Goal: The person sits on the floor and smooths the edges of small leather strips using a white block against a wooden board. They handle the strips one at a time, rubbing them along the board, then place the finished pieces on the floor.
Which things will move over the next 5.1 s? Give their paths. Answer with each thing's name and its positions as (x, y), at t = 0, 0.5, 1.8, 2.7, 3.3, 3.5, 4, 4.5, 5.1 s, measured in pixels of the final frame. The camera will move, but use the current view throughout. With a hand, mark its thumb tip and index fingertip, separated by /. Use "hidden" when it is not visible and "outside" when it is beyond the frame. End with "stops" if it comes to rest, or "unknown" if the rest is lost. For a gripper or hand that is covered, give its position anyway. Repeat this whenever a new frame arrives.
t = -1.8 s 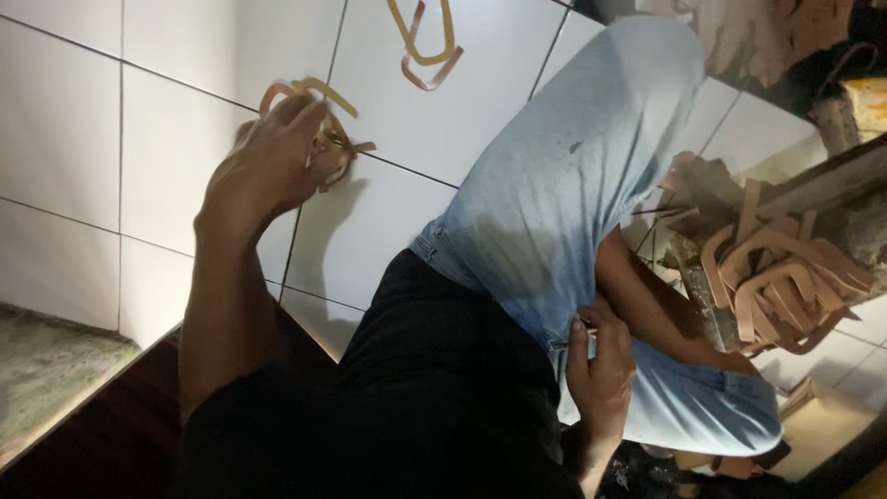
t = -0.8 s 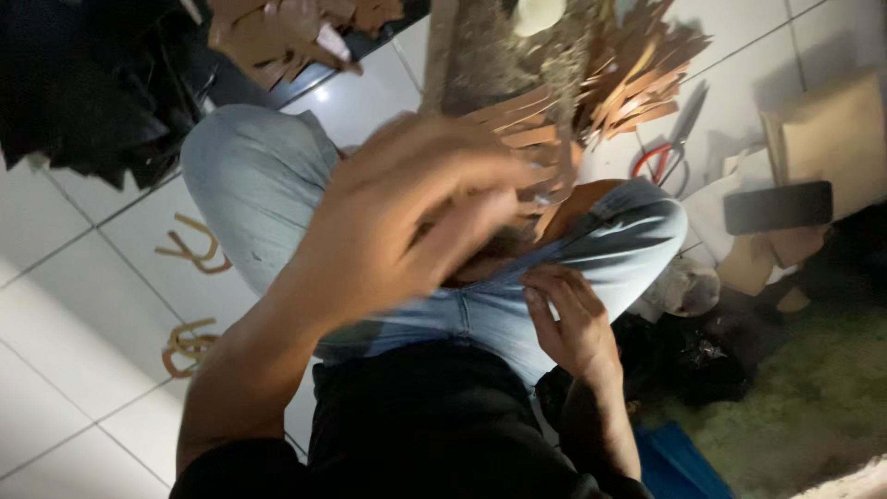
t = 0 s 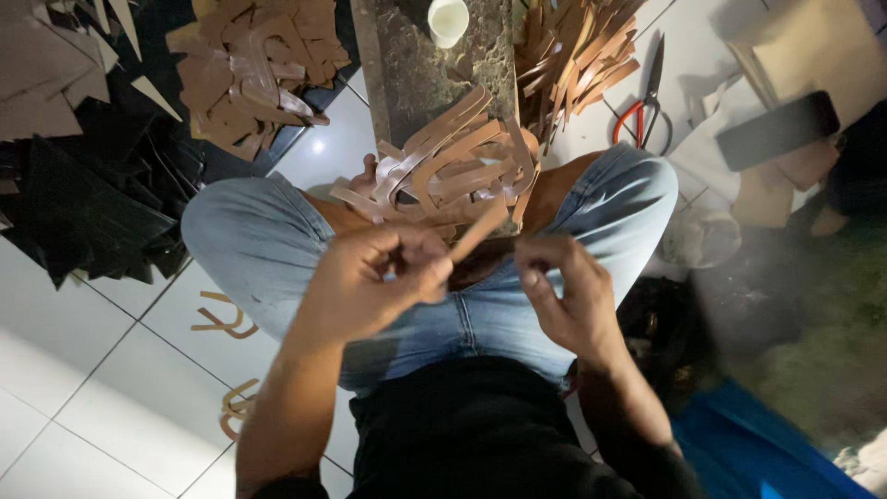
tan U-shaped leather strip: (474, 236) (458, 243) (471, 272) (473, 274) (428, 280) (456, 255) (374, 348) (244, 416) (246, 406)
left hand: (444, 267)/(445, 258) (448, 261)/(450, 238) (466, 286)/(455, 266) (443, 293)/(446, 292) (415, 305)/(414, 294) (340, 293)/(340, 285) (346, 397)/(356, 384) (226, 431)/(240, 423) (251, 327)/(236, 311)
right hand: (523, 272)/(525, 254) (475, 256)/(468, 245) (479, 276)/(486, 266) (458, 298)/(481, 289) (458, 295)/(460, 277) (583, 222)/(586, 205) (476, 266)/(486, 261) (407, 310)/(395, 297) (439, 202)/(457, 181)

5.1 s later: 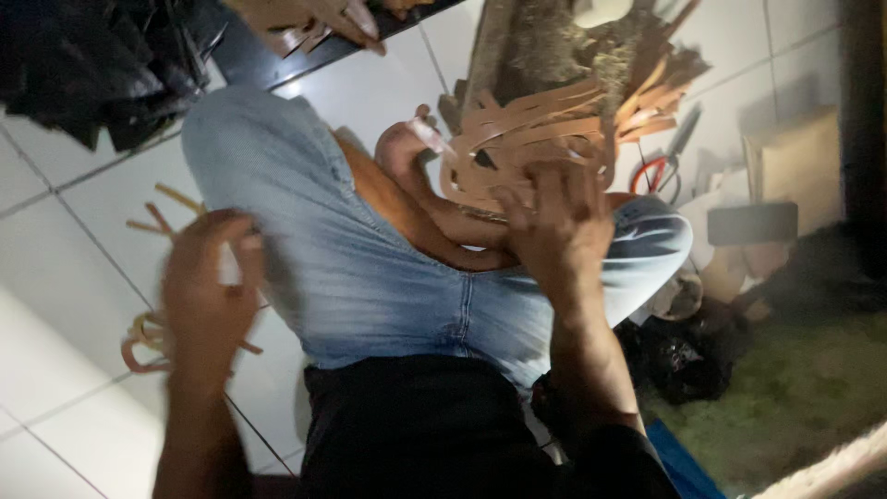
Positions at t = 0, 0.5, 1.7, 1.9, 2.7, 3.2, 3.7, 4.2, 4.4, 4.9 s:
tan U-shaped leather strip: hidden hidden (598, 266) (589, 261) (581, 266) (567, 258) (586, 249) (444, 299) (413, 322) (170, 352)
left hand: (247, 239)/(236, 215) (556, 149)/(565, 112) (578, 289)/(635, 249) (570, 288)/(630, 253) (570, 284)/(590, 248) (542, 284)/(549, 273) (445, 237)/(450, 222) (395, 339)/(389, 331) (390, 346)/(389, 345) (152, 373)/(157, 374)
right hand: (504, 183)/(532, 171) (517, 208)/(534, 176) (600, 282)/(588, 273) (594, 283)/(591, 272) (573, 275)/(590, 269) (563, 266)/(574, 268) (674, 282)/(684, 277) (591, 281)/(570, 265) (457, 293)/(458, 281) (407, 301)/(390, 282)

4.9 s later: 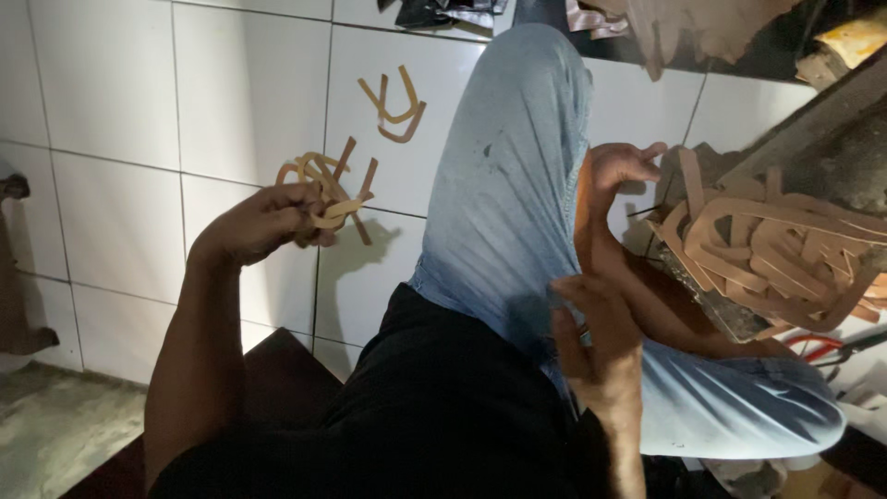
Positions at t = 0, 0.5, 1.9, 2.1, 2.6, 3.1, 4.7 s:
tan U-shaped leather strip: hidden hidden (773, 364) (778, 379) (785, 370) (770, 351) (637, 359)
left hand: (318, 219)/(317, 221) (386, 169)/(392, 149) (778, 387)/(811, 364) (769, 388)/(806, 372) (751, 382)/(791, 371) (699, 335)/(714, 334) (612, 337)/(591, 339)
right hand: (561, 309)/(563, 285) (781, 292)/(801, 278) (775, 388)/(776, 372) (778, 398)/(786, 378) (773, 377)/(809, 394) (749, 352)/(785, 371) (694, 432)/(690, 395)

